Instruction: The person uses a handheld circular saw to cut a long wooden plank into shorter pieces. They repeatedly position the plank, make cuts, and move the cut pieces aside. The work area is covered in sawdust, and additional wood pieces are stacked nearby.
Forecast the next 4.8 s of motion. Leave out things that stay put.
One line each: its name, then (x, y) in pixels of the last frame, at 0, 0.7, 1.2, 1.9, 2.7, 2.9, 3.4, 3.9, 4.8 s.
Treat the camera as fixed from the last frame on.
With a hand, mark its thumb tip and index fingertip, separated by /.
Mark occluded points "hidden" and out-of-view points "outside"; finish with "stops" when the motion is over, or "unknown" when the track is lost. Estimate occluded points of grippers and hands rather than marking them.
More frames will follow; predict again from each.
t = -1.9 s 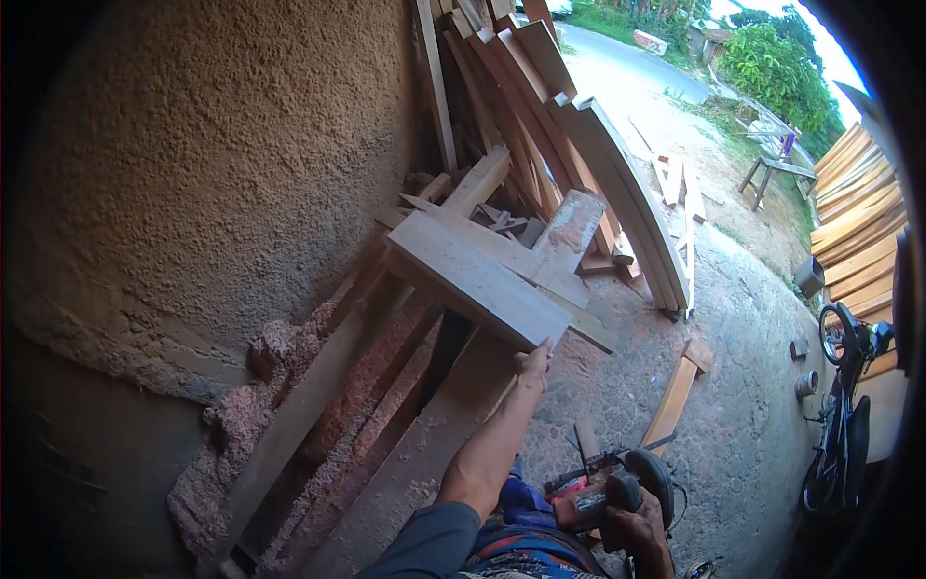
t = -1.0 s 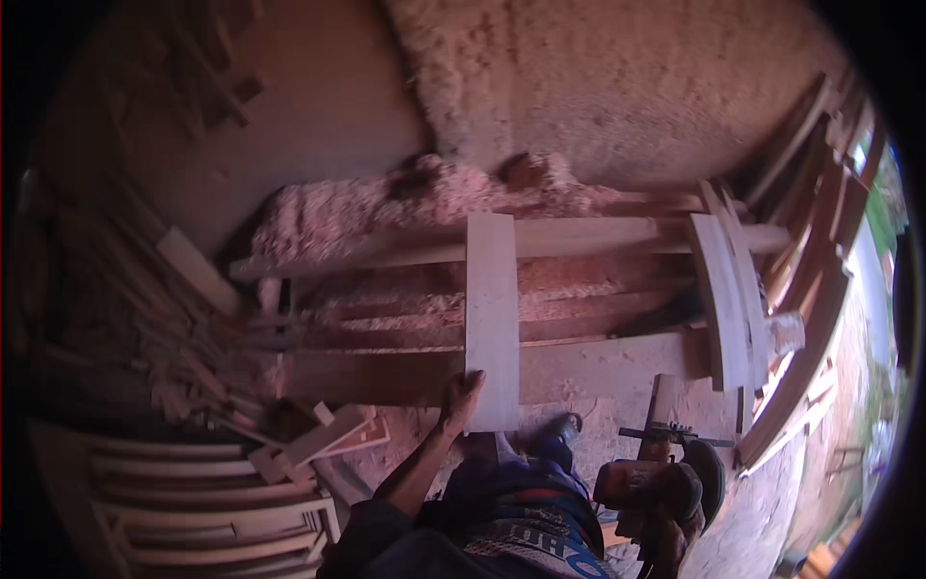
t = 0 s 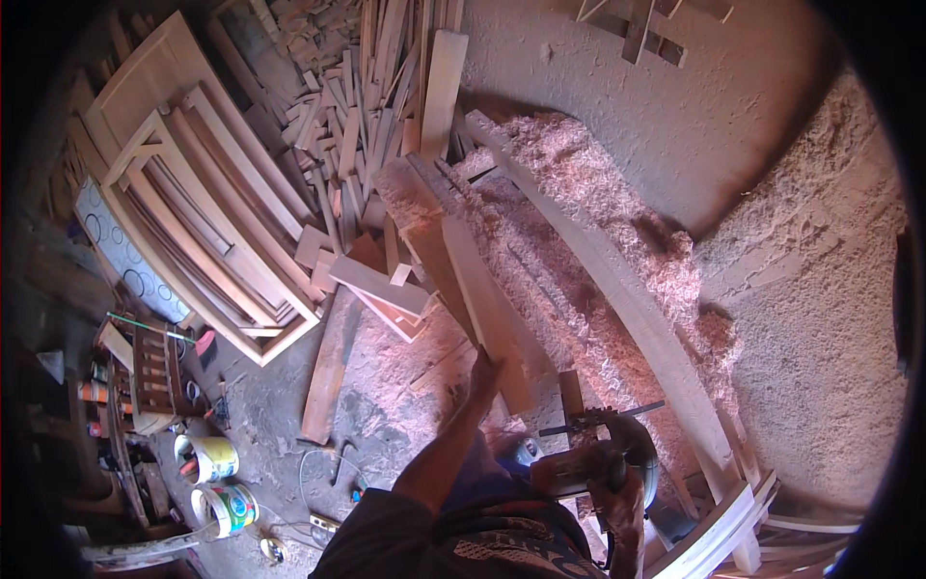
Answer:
handheld circular saw: (605, 460) (609, 448) (553, 406) (544, 395) (520, 361) (501, 340) (462, 280) (433, 240) (423, 200)
short wide wooden plank: (486, 311) (462, 286) (462, 280) (468, 277) (451, 247) (442, 240) (393, 195) stops
left hand: (507, 360)/(478, 335) (499, 310)/(455, 299) (461, 325)/(480, 289) (482, 328)/(497, 309) (466, 307)/(483, 290) (455, 296)/(470, 274) (405, 276)/(403, 280) (387, 261)/(401, 266) (392, 221)/(394, 232)
right hand: (591, 484)/(600, 467) (595, 487)/(610, 460) (544, 453)/(554, 415) (534, 437)/(544, 404) (514, 402)/(524, 376) (495, 375)/(505, 352) (456, 305)/(464, 283) (424, 251)/(432, 238) (433, 209)/(431, 190)

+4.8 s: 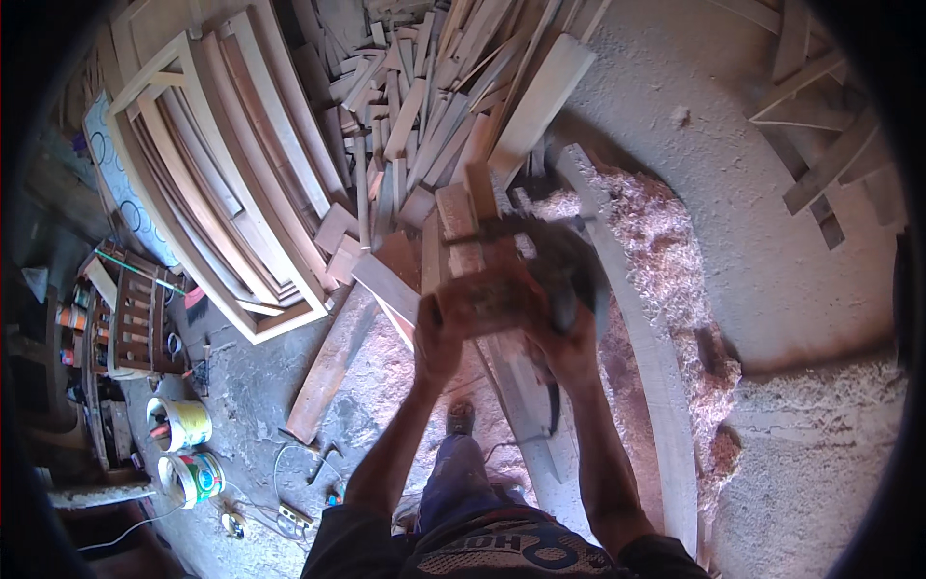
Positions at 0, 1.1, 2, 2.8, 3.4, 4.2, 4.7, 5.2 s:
handheld circular saw: (509, 287) (620, 574) (618, 573) (629, 561) (576, 534) (573, 525) (567, 508) (551, 462)
short wide wooden plank: (509, 369) (573, 439) (549, 439) (564, 423) (567, 447) (561, 427) (558, 416) (545, 377)
left hand: (458, 299)/(452, 301) (515, 437)/(528, 389) (532, 374)/(488, 352) (552, 372)/(502, 342) (509, 424)/(545, 405) (506, 418)/(541, 395) (516, 396)/(539, 384) (488, 363)/(519, 334)
right hand: (527, 316)/(528, 284) outside/(625, 572) outside/(628, 569) outside/(631, 573) (563, 567)/(577, 535) (558, 557)/(570, 526) (556, 544)/(569, 518) (540, 496)/(553, 467)

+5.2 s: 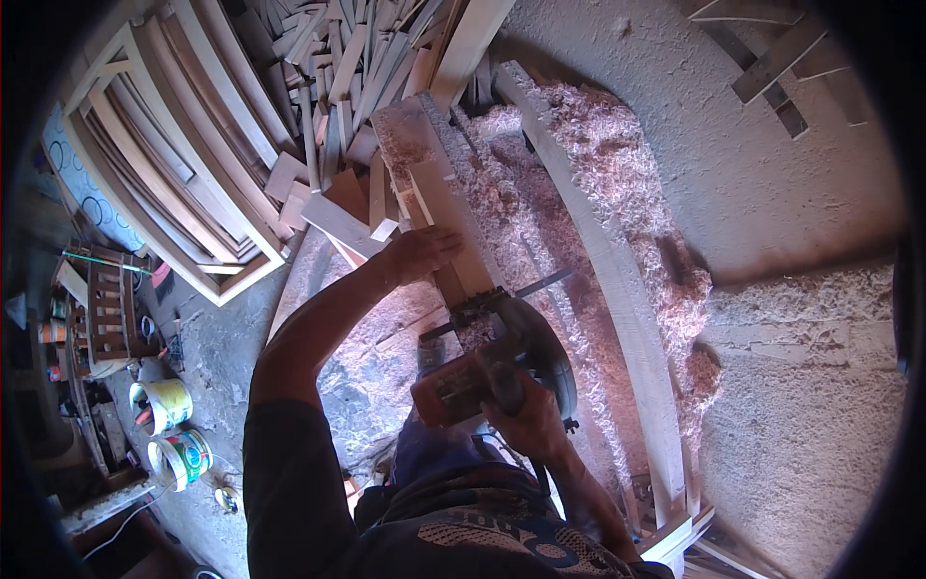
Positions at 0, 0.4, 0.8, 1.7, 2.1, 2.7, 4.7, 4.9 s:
handheld circular saw: (495, 368) (470, 311) (450, 266) (385, 151) (405, 137) (592, 432) (536, 553) (516, 577)
short wide wooden plank: (454, 249) (426, 202) (426, 202) (426, 202) (426, 202) (426, 202) hidden hidden
left hand: (431, 277)/(460, 242) (384, 273)/(380, 268) (373, 282)/(388, 300) (324, 169)/(335, 179) (333, 167)/(332, 167) (522, 421)/(512, 404) (455, 221)/(452, 205) (557, 319)/(557, 307)
right hand: (485, 406)/(499, 375) (455, 345)/(468, 314) (438, 296)/(450, 272) (378, 162)/(385, 162) (405, 161)/(417, 140) (581, 468)/(598, 445) (519, 560)/(529, 556) outside/(505, 576)

